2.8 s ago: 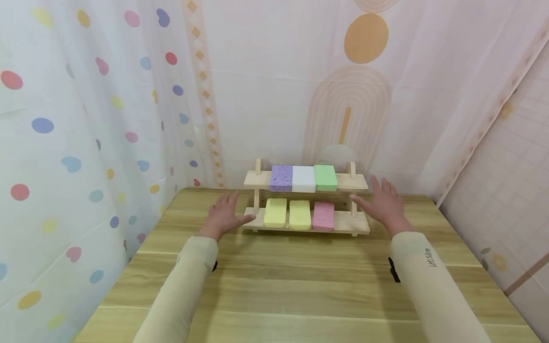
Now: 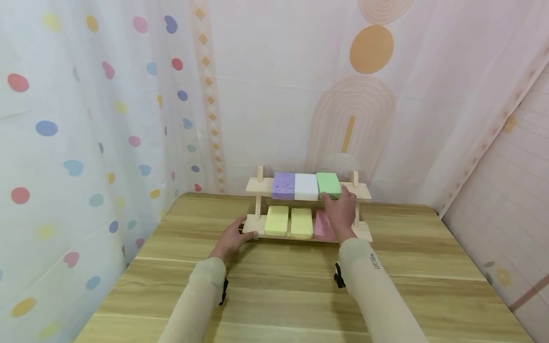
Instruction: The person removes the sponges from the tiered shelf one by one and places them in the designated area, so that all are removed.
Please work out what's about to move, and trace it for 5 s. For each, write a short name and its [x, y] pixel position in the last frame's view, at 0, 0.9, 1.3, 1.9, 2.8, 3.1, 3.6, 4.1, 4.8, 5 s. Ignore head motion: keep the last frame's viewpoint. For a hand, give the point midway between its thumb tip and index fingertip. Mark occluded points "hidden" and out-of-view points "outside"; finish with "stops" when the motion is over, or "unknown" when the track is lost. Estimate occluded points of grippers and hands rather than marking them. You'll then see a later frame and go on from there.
green sponge: [329, 185] [331, 184] [341, 185] [368, 181] [395, 206] [393, 217] [388, 227] [388, 230] stops
right hand: [319, 189] [320, 191] [331, 191] [357, 188] [383, 212] [382, 223] [377, 233] [378, 238] [380, 238] [381, 233]

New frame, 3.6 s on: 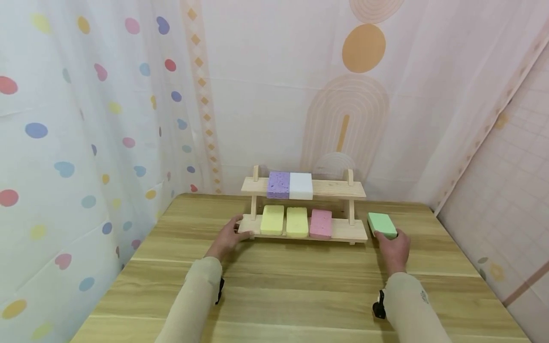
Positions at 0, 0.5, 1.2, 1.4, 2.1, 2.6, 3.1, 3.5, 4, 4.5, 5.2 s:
right hand: [372, 231] [373, 235] [375, 235] [376, 231] [364, 203] [341, 189] [316, 185] [300, 185] [292, 187] stops

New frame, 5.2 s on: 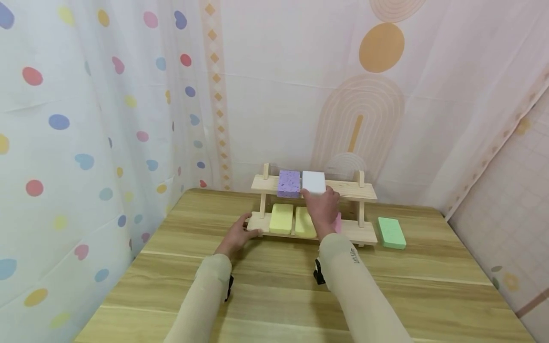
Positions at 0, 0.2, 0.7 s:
white sponge: [313, 183] [317, 181] [328, 182]
right hand: [300, 188] [304, 187] [316, 187]

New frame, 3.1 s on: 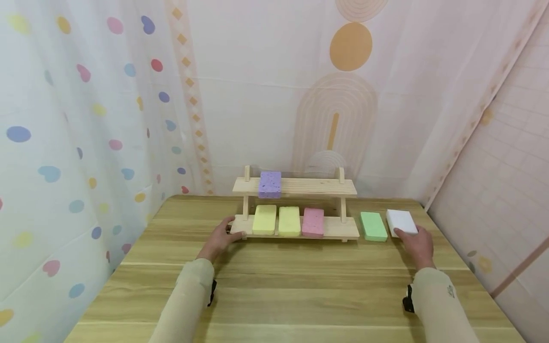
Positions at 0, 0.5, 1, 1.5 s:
right hand: [391, 228] [387, 232] [394, 216] [355, 172]

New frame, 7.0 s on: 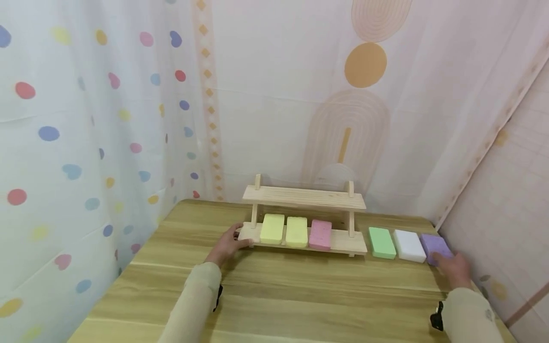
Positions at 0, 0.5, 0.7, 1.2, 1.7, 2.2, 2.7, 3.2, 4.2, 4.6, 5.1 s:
pink sponge: [320, 234] [320, 234] [320, 234] [320, 234] [320, 234] [320, 234] [321, 233] [321, 232] [336, 233] [359, 241] [385, 263]
right hand: [427, 254] [415, 224] [407, 215] [379, 212] [341, 221] [315, 234] [308, 238] [309, 238] [325, 242] [348, 248] [374, 270]

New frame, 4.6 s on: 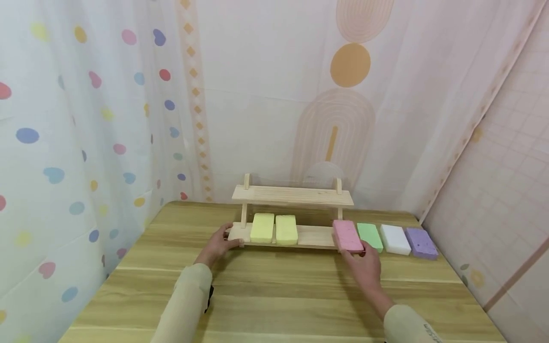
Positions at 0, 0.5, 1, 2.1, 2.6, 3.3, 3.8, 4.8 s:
pink sponge: [347, 236] [372, 257] [374, 266] stops
yellow sponge: [287, 230] [287, 230] [287, 230] [287, 230] [286, 228] [291, 225] [307, 227] [363, 238]
right hand: [337, 244] [362, 264] [365, 269] [281, 231] [274, 234] [280, 231] [297, 233] [355, 244]

